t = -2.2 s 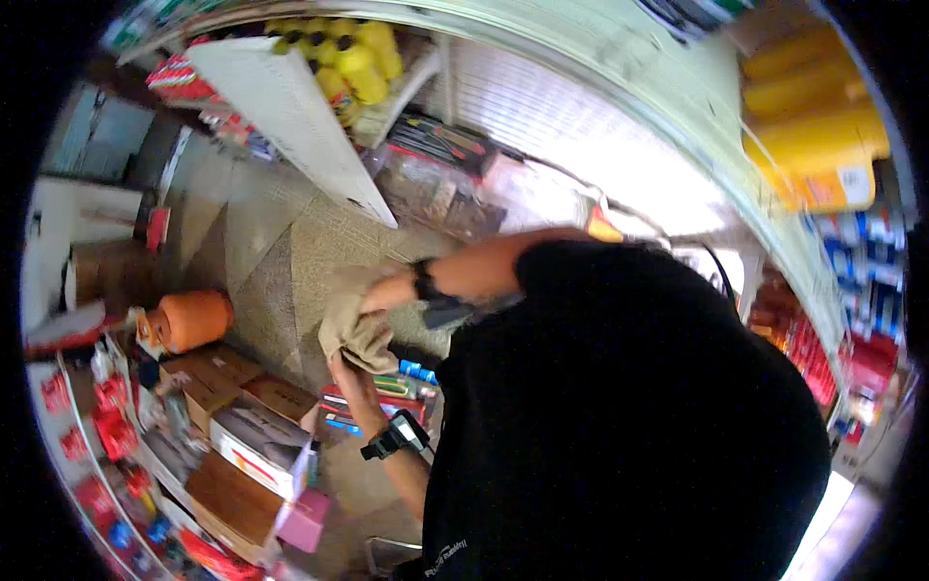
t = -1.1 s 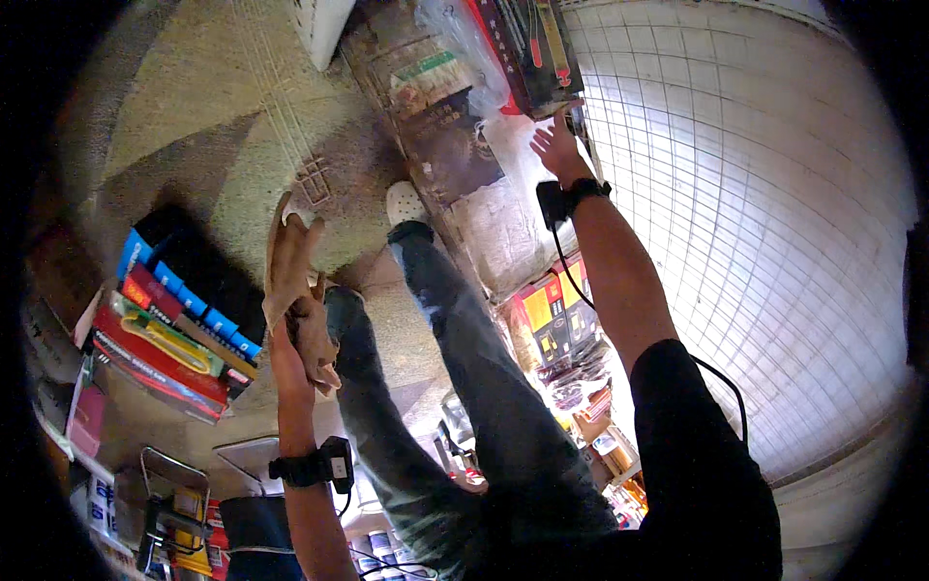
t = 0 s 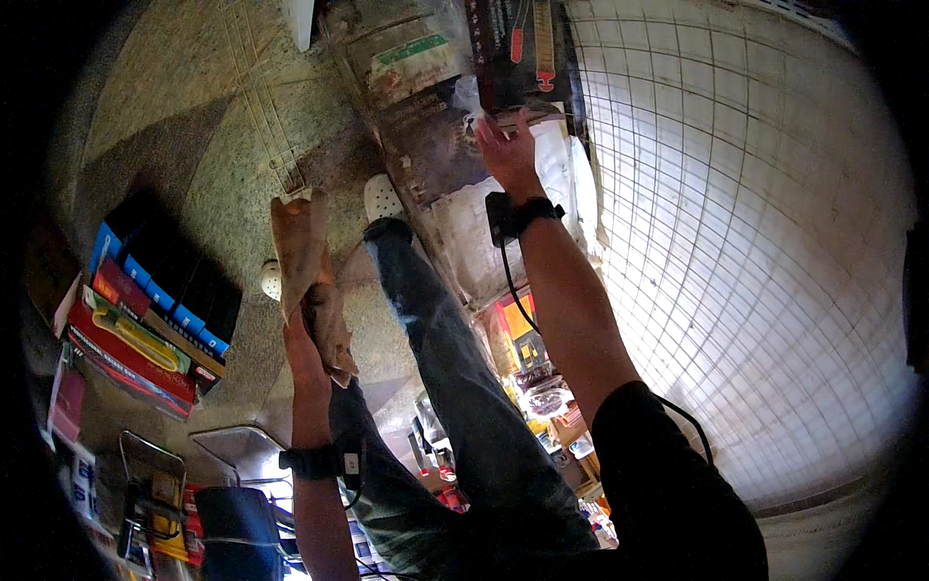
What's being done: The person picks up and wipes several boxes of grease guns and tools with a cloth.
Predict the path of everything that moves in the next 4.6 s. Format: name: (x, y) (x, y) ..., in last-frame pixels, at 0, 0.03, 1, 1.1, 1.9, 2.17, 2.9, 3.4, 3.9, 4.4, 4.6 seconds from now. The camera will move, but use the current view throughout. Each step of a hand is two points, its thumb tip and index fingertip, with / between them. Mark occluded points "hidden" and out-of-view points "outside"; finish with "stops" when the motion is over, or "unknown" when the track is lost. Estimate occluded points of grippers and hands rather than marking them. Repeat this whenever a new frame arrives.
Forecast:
beige cloth: (309, 279) (312, 279) (304, 279) (308, 284) (260, 347) (243, 381) (224, 380) (266, 314) (296, 279) (312, 271) (303, 275)
black and maroon grease gun box: (523, 46) (524, 47) (553, 16) (560, 15) (554, 63) (558, 36) (483, 199) (203, 383) (220, 342) (246, 340) (236, 377)
left hand: (289, 297)/(307, 289) (291, 296)/(309, 288) (285, 320)/(296, 309) (291, 320)/(302, 309) (250, 400)/(266, 376) (234, 415)/(258, 391) (274, 453)/(268, 414) (317, 371)/(293, 334) (317, 320)/(333, 301) (342, 303)/(333, 284) (332, 306)/(310, 278)
right hand: (525, 111)/(498, 115) (528, 107)/(497, 110) (588, 69)/(568, 60) (597, 80)/(579, 70) (623, 143)/(598, 135) (627, 116)/(605, 110) (630, 245)/(658, 224) (357, 324)/(412, 305) (331, 305)/(362, 280) (355, 327)/(374, 289) (348, 349)/(360, 282)

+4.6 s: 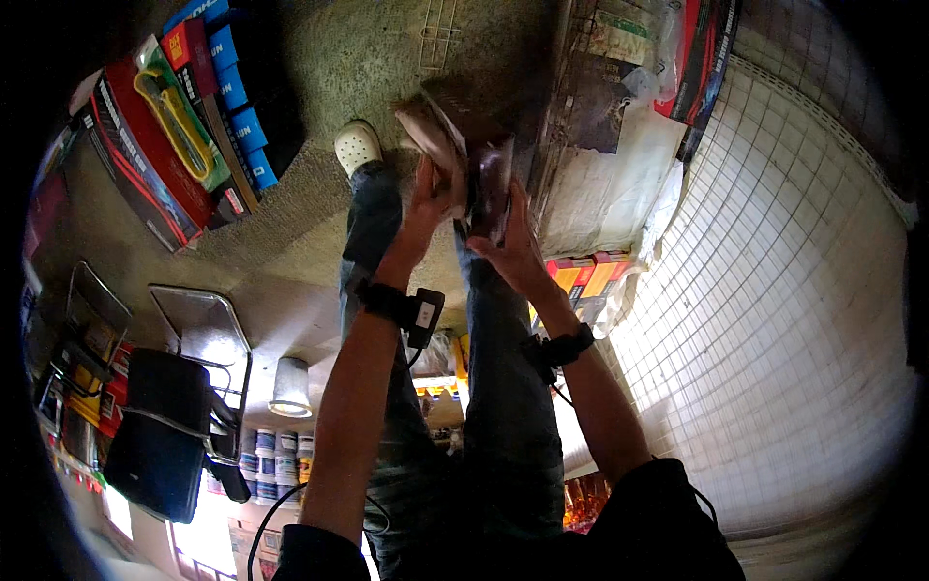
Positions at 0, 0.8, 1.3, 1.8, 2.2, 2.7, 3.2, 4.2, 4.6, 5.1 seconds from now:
beige cloth: (434, 142) (415, 73) (412, 140) (445, 123) (404, 72) (391, 91) (414, 113) (454, 38) (426, 51) (440, 78)
black and maroon grease gun box: (479, 167) (481, 153) (469, 139) (497, 151) (483, 131) (494, 108) (486, 98) (488, 112) (460, 112) (463, 183)
left hand: (454, 185)/(434, 150) (449, 101)/(440, 82) (460, 190)/(447, 166) (484, 138)/(483, 107) (440, 90)/(450, 73) (424, 105)/(401, 90) (459, 137)/(448, 128) (456, 82)/(454, 68) (436, 59)/(431, 66) (443, 176)/(448, 148)
right hand: (472, 231)/(513, 175) (518, 178)/(544, 173) (502, 181)/(527, 168) (523, 172)/(545, 163) (519, 152)/(548, 143) (560, 89)/(558, 99) (530, 76)/(543, 67) (505, 96)/(516, 95) (471, 104)/(489, 100) (459, 148)/(474, 117)

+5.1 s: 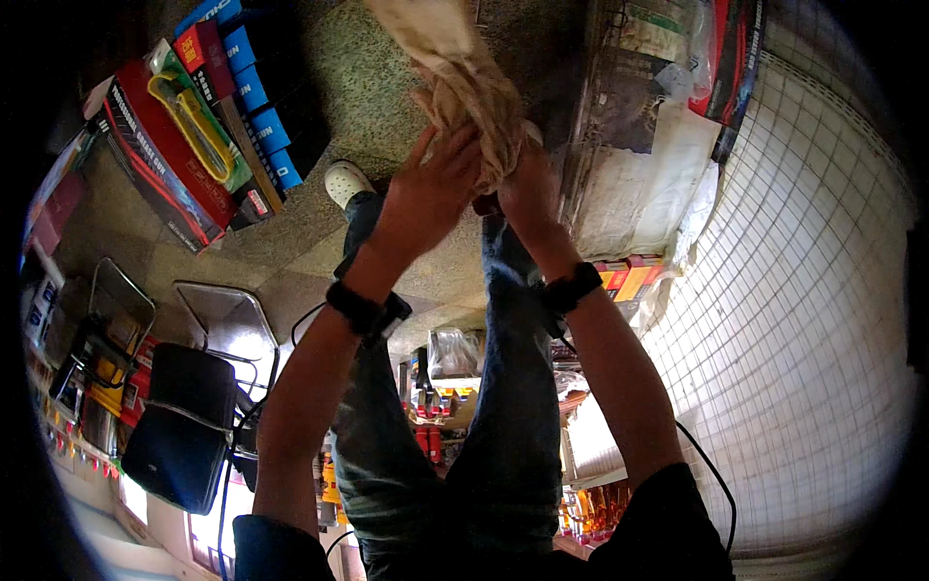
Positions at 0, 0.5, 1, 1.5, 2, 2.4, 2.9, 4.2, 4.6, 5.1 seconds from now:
beige cloth: (464, 80) (393, 55) (351, 62) (477, 133) (497, 96) (517, 105) (370, 79) hidden hidden hidden
black and maroon grease gun box: (493, 189) (443, 116) (485, 143) (502, 146) (518, 166) (521, 178) (507, 123) outside hidden hidden
left hand: (472, 182)/(476, 153) (346, 75)/(352, 50) (445, 152)/(432, 156) (481, 181)/(462, 174) (506, 156)/(503, 132) (494, 174)/(519, 150) (313, 102)/(323, 88) outside unknown
right hand: (488, 152)/(503, 120) (452, 101)/(471, 82) (469, 181)/(478, 146) (482, 208)/(492, 168) (505, 180)/(538, 143) (530, 172)/(546, 139) (553, 148)/(549, 104) unknown

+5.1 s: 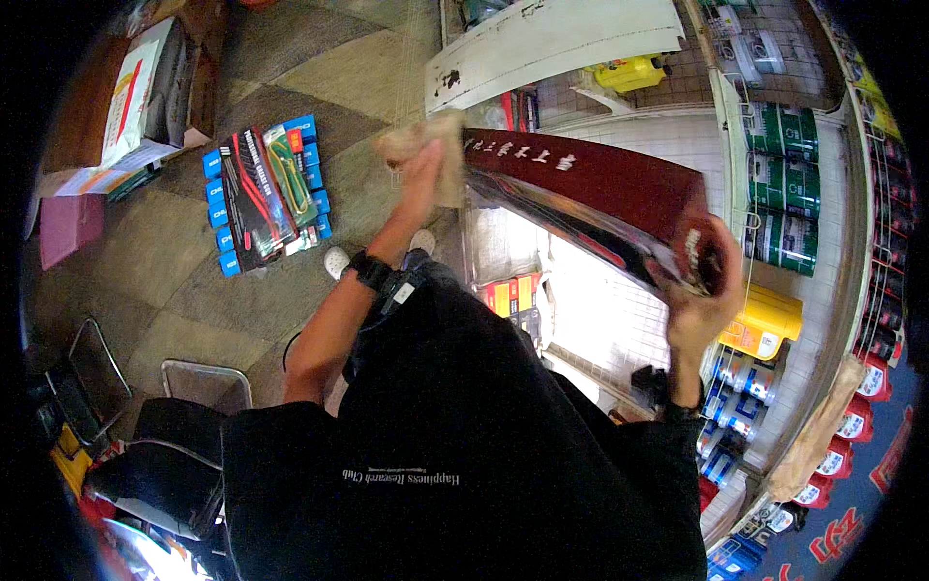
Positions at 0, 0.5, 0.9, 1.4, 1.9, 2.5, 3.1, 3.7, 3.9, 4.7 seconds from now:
beige cloth: (428, 153) (374, 84) (346, 102) (305, 121) (314, 79) (278, 201) (233, 266) (249, 253) (233, 258) (187, 282)
black and maroon grease gun box: (588, 196) (612, 167) (556, 170) (527, 153) (517, 174) (458, 218) (312, 189) (237, 191) (227, 196) (235, 213)
left hand: (437, 149)/(445, 144) (424, 110)/(467, 104) (363, 115)/(429, 96) (269, 137)/(311, 101) (356, 160)/(348, 86) (300, 185)/(299, 179) (240, 279)/(244, 286) (249, 236)/(254, 237) (244, 249)/(248, 250) (186, 282)/(190, 282)
right hand: (657, 260)/(707, 215) (806, 301)/(830, 274) (707, 281)/(706, 257) (679, 271)/(679, 249) (681, 292)/(689, 266) (588, 217)/(602, 186) (363, 125)/(361, 111) (240, 163)/(243, 152) (235, 153)/(247, 136) (263, 157)/(271, 146)

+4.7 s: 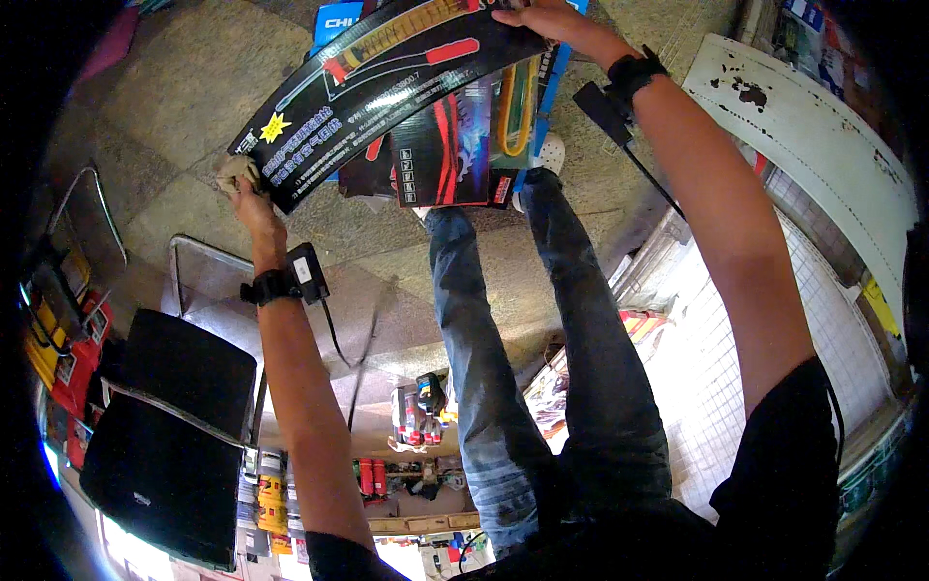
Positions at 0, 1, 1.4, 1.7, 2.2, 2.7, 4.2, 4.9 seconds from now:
beige cloth: (237, 174) (442, 291) (460, 435) (577, 466) (708, 525) (645, 539) (740, 488) (822, 453)
black and maroon grease gun box: (380, 90) (484, 100) stops
left hand: (233, 177)/(243, 170) (409, 320)/(412, 319) (501, 512)/(492, 510) (561, 577)/(542, 568) outside (646, 556)/(658, 553) (685, 499)/(698, 477) (795, 493)/(795, 461)
right hand: (490, 13)/(520, 5) (484, 41)/(461, 10) (507, 317)/(509, 312) (508, 470)/(507, 437) (663, 528)/(680, 503) (649, 537)/(660, 520) (727, 524)/(744, 498) (794, 473)/(814, 450)

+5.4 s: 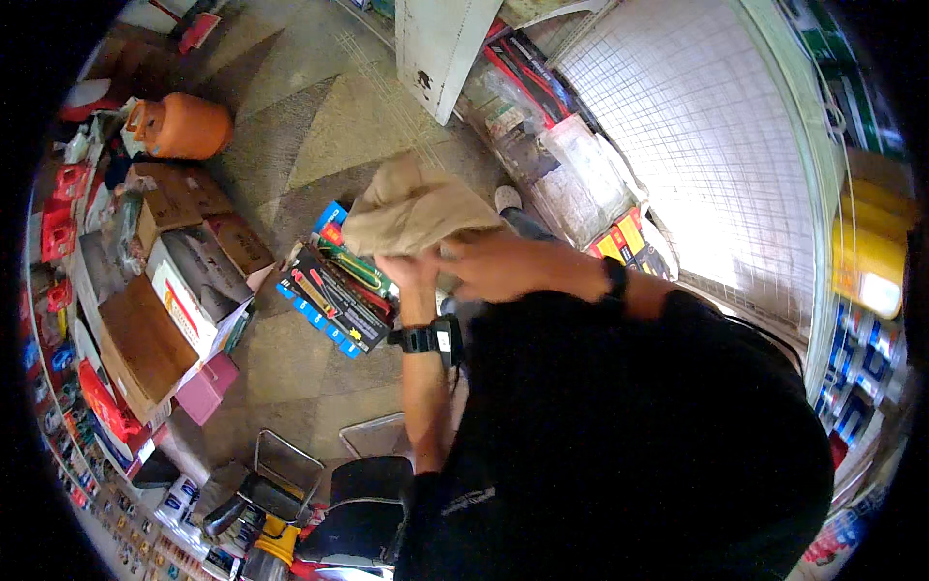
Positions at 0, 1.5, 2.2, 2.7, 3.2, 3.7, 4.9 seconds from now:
beige cloth: (414, 208) (473, 207) (488, 204) (486, 193) (480, 201) (474, 205) (476, 321)
red-striped Professional Grease Gun box: (528, 78) (553, 105) (529, 111) (520, 109) (515, 108) (510, 105) (477, 254)
left hand: (369, 231)/(392, 201) (462, 222)/(477, 212) (474, 223)/(491, 214) (478, 212)/(491, 203) (479, 213)/(491, 208) (486, 224)/(485, 223) (511, 363)/(509, 348)
right hand: (463, 289)/(444, 257) (587, 99)/(587, 109) (555, 111)/(549, 116) (551, 113)/(540, 123) (536, 108)/(526, 115) (533, 107)/(527, 108) (560, 357)/(577, 306)

